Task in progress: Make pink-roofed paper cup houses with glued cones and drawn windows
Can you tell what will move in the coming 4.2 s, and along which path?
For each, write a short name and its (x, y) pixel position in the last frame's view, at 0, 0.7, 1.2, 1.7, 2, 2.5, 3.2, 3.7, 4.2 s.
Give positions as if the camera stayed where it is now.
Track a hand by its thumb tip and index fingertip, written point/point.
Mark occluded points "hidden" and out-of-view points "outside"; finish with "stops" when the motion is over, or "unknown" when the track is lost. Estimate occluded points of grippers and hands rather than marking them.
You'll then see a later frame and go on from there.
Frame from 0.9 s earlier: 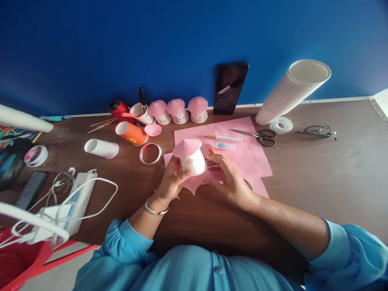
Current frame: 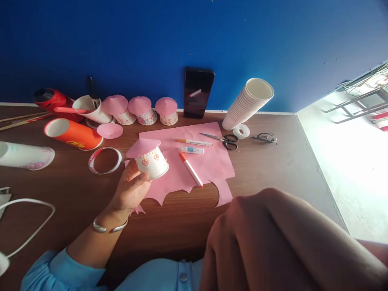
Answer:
left hand: (146, 171)/(148, 153) (145, 169)/(148, 153) (142, 169)/(150, 150) (145, 169)/(150, 151) (138, 168)/(146, 150) (144, 170)/(149, 153) (146, 169)/(153, 152) (143, 166)/(152, 150) (156, 165)/(142, 147)

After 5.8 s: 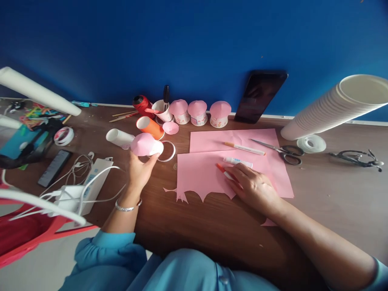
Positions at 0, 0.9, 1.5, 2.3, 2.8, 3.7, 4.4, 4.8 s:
white marker with orange-red end: (231, 177) (230, 176) (230, 176) (234, 178) (238, 188) (234, 186) (237, 178) (238, 178)
orange-red marker cap: (220, 168) (220, 168) (220, 168) (226, 166) (211, 188) (209, 185) (212, 180) (213, 180)
right hand: (229, 176)/(221, 166) (229, 176)/(221, 166) (229, 177)/(221, 166) (235, 178)/(230, 164) (233, 188)/(222, 189) (229, 190)/(219, 189) (231, 181)/(222, 181) (231, 182)/(222, 181)

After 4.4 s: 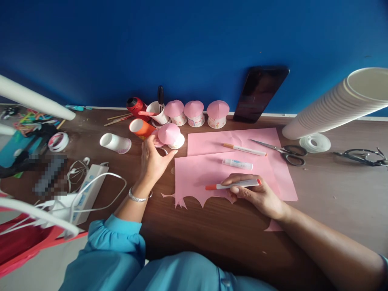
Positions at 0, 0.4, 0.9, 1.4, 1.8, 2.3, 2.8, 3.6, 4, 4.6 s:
white paper cup house with pink cone roof: (172, 136) (172, 136) (173, 136) (173, 136) (173, 136) (173, 136) (173, 136) (172, 135) (174, 137) (221, 150)
white marker with orange-red end: (238, 184) (238, 183) (239, 183) (239, 184) (236, 186) (237, 196) (240, 184) (242, 180) (246, 178) (261, 172)
orange-red marker cap: (211, 188) (211, 187) (213, 186) (215, 193) (210, 191) (208, 196) (191, 180) (194, 177) (194, 177) hidden
left hand: (174, 151)/(158, 135) (179, 149)/(162, 131) (169, 155)/(153, 138) (212, 195)/(206, 197) (208, 193)/(205, 197) (207, 200)/(204, 206) (191, 182)/(191, 180) (178, 149)/(163, 135) (185, 148)/(181, 135) (225, 172)/(224, 152)
right hand: (231, 187)/(221, 186) (231, 187)/(222, 186) (231, 187)/(223, 185) (234, 188)/(225, 191) (232, 188)/(222, 190) (231, 205)/(221, 207) (241, 185)/(231, 187) (240, 183)/(230, 183) (244, 179)/(238, 182) (259, 178)/(251, 171)

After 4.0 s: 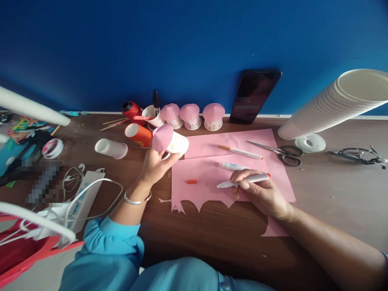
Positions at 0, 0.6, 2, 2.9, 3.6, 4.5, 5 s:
white paper cup house with pink cone roof: (170, 141) (217, 154) (216, 156) (214, 156) (212, 155) (205, 154) (211, 158)
white marker with orange-red end: (244, 181) (258, 175) (244, 207) (251, 202) (255, 202) (253, 211) (248, 207)
left hand: (182, 152)/(177, 139) (222, 176)/(221, 155) (221, 179)/(223, 158) (217, 179)/(219, 164) (216, 179)/(219, 165) (221, 177)/(219, 155) (225, 183)/(220, 169)
right hand: (241, 183)/(236, 185) (256, 181)/(248, 175) (230, 201)/(225, 191) (236, 196)/(230, 187) (238, 194)/(233, 188) (235, 202)/(231, 198) (231, 200)/(227, 192)

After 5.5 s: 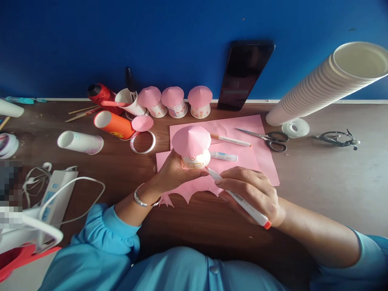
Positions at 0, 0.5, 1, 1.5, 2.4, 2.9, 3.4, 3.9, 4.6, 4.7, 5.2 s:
white marker with orange-red end: (239, 198) (237, 195) (230, 202) (228, 196) (240, 198) (239, 194) (238, 195) (236, 197) (236, 195) (236, 193) (241, 197)
left hand: (214, 173)/(206, 157) (213, 170)/(203, 158) (210, 166)/(200, 151) (213, 175)/(210, 144) (204, 169)/(205, 143) (208, 173)/(209, 148) (210, 175)/(206, 152) (212, 177)/(205, 162) (205, 173)/(204, 158) (204, 173)/(204, 152) (208, 179)/(206, 152)
right hand: (223, 192)/(217, 185) (223, 190)/(216, 184) (220, 204)/(210, 195) (219, 195)/(209, 186) (225, 192)/(218, 186) (224, 187)/(217, 180) (225, 189)/(216, 183) (224, 191)/(213, 184) (223, 189)/(213, 183) (222, 188)/(214, 181) (226, 191)/(217, 183)

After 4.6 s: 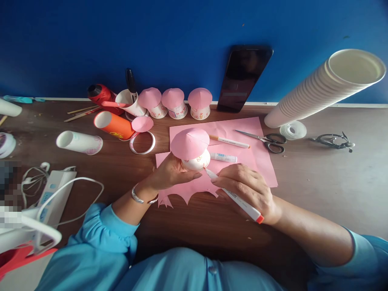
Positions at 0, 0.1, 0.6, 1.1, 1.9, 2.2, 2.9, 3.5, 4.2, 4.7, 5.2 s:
left hand: (204, 174)/(203, 159) (203, 174)/(203, 153) (207, 179)/(206, 153) (207, 177)/(206, 150) (209, 177)/(204, 151) (211, 177)/(202, 161) (213, 183)/(204, 166) (205, 177)/(205, 159) (207, 177)/(206, 160) (207, 177)/(205, 163) (211, 179)/(206, 164)

